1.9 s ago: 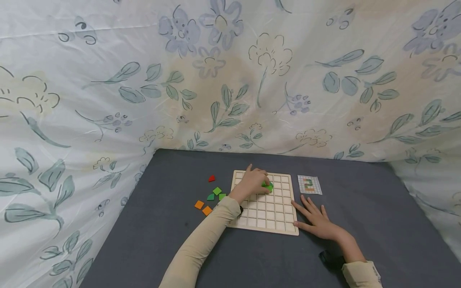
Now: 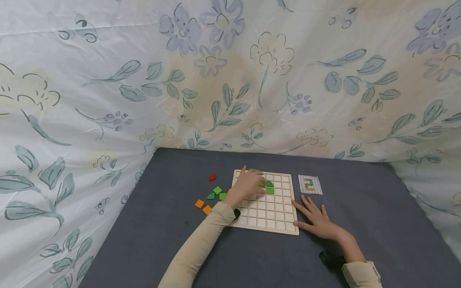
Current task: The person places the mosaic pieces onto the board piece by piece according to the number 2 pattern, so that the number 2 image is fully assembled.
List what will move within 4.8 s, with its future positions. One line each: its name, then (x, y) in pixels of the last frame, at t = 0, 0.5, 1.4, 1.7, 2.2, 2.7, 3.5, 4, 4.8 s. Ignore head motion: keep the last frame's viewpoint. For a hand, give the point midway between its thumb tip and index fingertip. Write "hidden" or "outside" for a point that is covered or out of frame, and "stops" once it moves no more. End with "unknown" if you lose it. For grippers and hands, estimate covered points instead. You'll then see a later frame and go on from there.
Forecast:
left hand: (268, 190) (261, 189) (241, 189) (235, 190) (223, 191) (216, 195) (209, 196) (210, 195) (219, 193)

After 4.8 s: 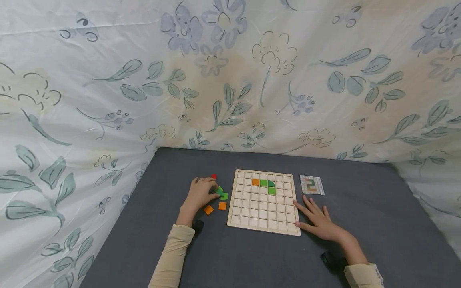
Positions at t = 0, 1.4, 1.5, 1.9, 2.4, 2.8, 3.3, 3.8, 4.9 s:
dark green quarter-circle tile: (220, 192) (246, 200) (248, 200) (255, 200) (256, 199) (261, 197) (266, 198) (268, 198) (270, 198)
left hand: (220, 193) (248, 199) (249, 200) (256, 200) (258, 199) (263, 197) (269, 197) (271, 197) (272, 200)

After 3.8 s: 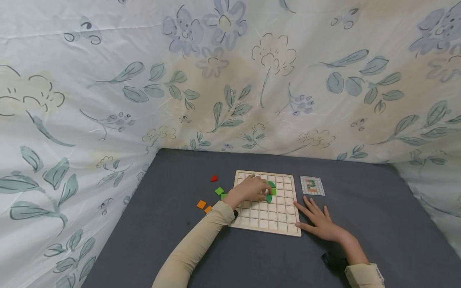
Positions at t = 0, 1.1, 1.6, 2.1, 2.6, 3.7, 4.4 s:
left hand: (271, 197) (272, 200) (273, 200) (271, 200) (266, 198) (241, 192) (227, 189)

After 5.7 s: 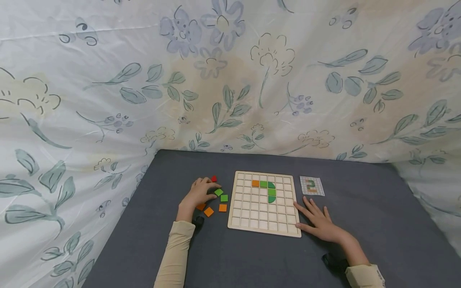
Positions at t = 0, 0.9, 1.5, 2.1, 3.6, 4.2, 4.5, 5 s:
light green square tile: (219, 192) (218, 192) (222, 190) (230, 191) (257, 195) (262, 197) stops
left hand: (220, 192) (217, 193) (222, 191) (231, 192) (257, 197) (264, 199) stops

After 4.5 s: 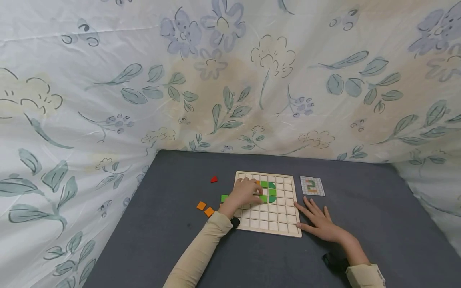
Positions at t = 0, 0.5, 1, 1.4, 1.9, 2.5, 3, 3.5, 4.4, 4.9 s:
left hand: (265, 200) (265, 200) (262, 198) (252, 194) (238, 188) (224, 182) (217, 179) (216, 181) (216, 182) (221, 183)

